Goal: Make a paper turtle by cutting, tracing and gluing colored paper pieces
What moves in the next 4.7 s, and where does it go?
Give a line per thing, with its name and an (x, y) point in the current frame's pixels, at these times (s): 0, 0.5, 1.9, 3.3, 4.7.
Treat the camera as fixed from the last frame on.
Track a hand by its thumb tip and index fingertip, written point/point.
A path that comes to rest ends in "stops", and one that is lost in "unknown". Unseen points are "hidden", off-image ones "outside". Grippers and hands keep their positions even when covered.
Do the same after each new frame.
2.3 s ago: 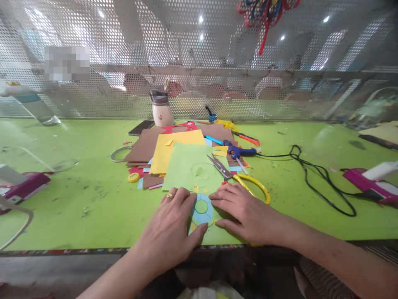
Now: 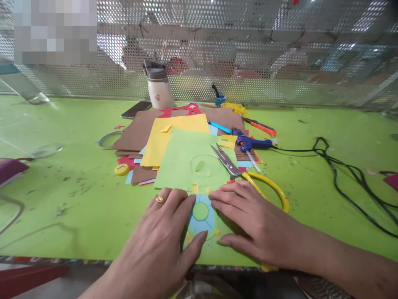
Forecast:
left hand: (200, 231)/(200, 201) (199, 232)/(200, 203) (180, 191)/(181, 190) (186, 202)/(190, 209) (187, 201)/(192, 208)
right hand: (223, 241)/(209, 207) (223, 239)/(211, 211) (232, 215)/(227, 217) (221, 242)/(212, 219) (228, 218)/(219, 218)

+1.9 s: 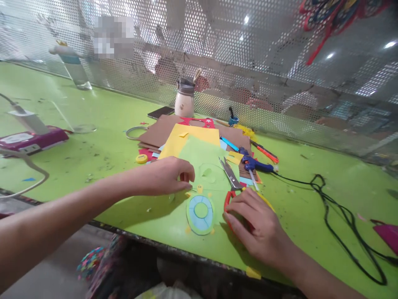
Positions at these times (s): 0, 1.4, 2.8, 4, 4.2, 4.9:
left hand: (189, 187)/(189, 186) (192, 197)/(194, 204) (194, 196)/(196, 204) (191, 204)/(194, 205) stops
right hand: (230, 217)/(225, 218) (216, 238)/(212, 218) (226, 218)/(218, 217) (205, 219)/(207, 227) (206, 218)/(208, 229) (208, 209)/(206, 218)

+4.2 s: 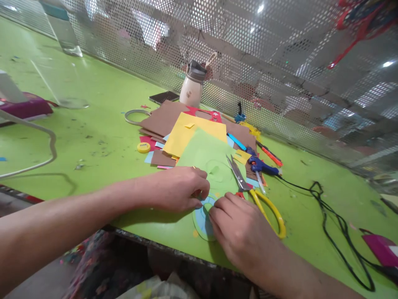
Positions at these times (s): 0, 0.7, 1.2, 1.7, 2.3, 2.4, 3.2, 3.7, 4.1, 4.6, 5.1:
small green paper circle: (208, 209) (210, 208) (212, 204) (212, 201) (205, 212) (205, 210) stops
left hand: (199, 204)/(202, 204) (198, 204)/(202, 204) (198, 203)/(201, 204) (199, 200)/(201, 204) (202, 183)/(201, 189) (202, 187)/(199, 193) (199, 193)/(196, 196) (197, 185)/(192, 193) (197, 186)/(194, 195) stops
right hand: (215, 219)/(217, 231) (219, 210)/(215, 219) (222, 209)/(218, 218) (224, 213)/(216, 220) (211, 218)/(214, 223) (212, 217)/(214, 224) (218, 207)/(216, 212) (218, 202)/(221, 207) (218, 201)/(219, 201) (208, 214)/(212, 209) (209, 214)/(210, 205)

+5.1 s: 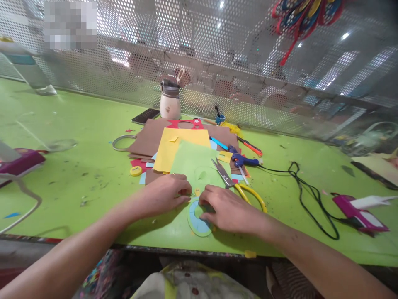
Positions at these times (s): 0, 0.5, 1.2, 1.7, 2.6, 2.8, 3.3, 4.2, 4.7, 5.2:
small green paper circle: (199, 212) (198, 212) (211, 197) (212, 198) (205, 208) (207, 207) (210, 203) (204, 190) (196, 190) (142, 178)
green paper ring: (200, 235) (200, 235) (200, 235) (200, 235) (200, 236) (199, 234) (200, 234) (202, 229) (198, 220) (139, 205)
left hand: (187, 197)/(189, 201) (188, 199)/(188, 202) (196, 213)/(190, 203) (194, 209)/(191, 202) (190, 201)/(189, 203) (185, 199)/(189, 203) (188, 198)/(190, 201) (203, 193)/(202, 193) (198, 188)/(194, 185) (146, 177)/(144, 176)
right hand: (203, 216)/(202, 208) (203, 217)/(200, 209) (214, 195)/(211, 197) (216, 197)/(215, 201) (211, 209)/(203, 206) (213, 207)/(205, 202) (213, 203)/(206, 197) (204, 194)/(200, 184) (212, 187)/(208, 186) (203, 196)/(204, 199)

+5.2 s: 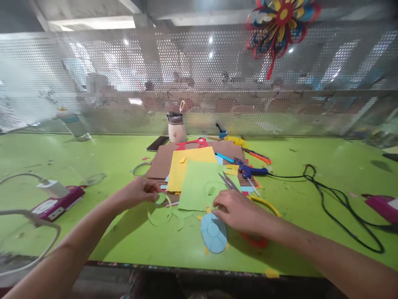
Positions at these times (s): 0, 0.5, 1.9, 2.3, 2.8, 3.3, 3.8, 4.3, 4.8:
small green paper circle: (160, 199) (143, 204) (147, 212) (146, 211) (150, 208) (155, 205) (156, 204) stops
green paper ring: (159, 223) (139, 230) (141, 240) (147, 237) (153, 227) (152, 226) (150, 227) (152, 224) (155, 221)
left hand: (163, 198)/(161, 197) (144, 204)/(143, 201) (143, 211)/(143, 210) (149, 209)/(152, 202) (157, 199)/(158, 198) (150, 202)/(153, 205) (150, 198)/(152, 202) (176, 198)/(178, 203) (193, 223)/(194, 228)
right hand: (215, 211)/(217, 214) (201, 204)/(201, 205) (161, 213)/(162, 212) (166, 201)/(169, 197) (166, 203)/(167, 203) (167, 207)/(168, 208) (167, 208)/(166, 211) (203, 198)/(204, 205) (226, 239)/(219, 221)

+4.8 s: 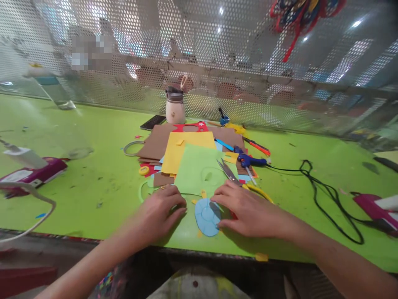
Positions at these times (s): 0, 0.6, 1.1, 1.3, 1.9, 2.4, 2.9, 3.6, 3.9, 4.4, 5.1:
paper turtle with blue shell and red underside: (208, 217) (206, 216) (208, 218) (208, 215) (204, 197) (181, 198) (151, 262) (153, 205) (131, 238) outside (146, 242)
left hand: (186, 207)/(186, 211) (198, 212)/(195, 205) (201, 213)/(198, 208) (203, 212)/(199, 204) (199, 196)/(198, 205) (156, 210)/(169, 207) (111, 294)/(115, 294) (150, 219)/(151, 215) (134, 242)/(131, 233) outside/(112, 274) (152, 248)/(151, 229)
right hand: (219, 224)/(213, 206) (212, 232)/(199, 199) (213, 223)/(200, 192) (214, 209)/(205, 176) (210, 196)/(209, 191) (208, 191)/(194, 183) (191, 235)/(155, 243) (181, 229)/(167, 204) (171, 246)/(140, 242) (171, 280)/outside (178, 249)/(162, 249)

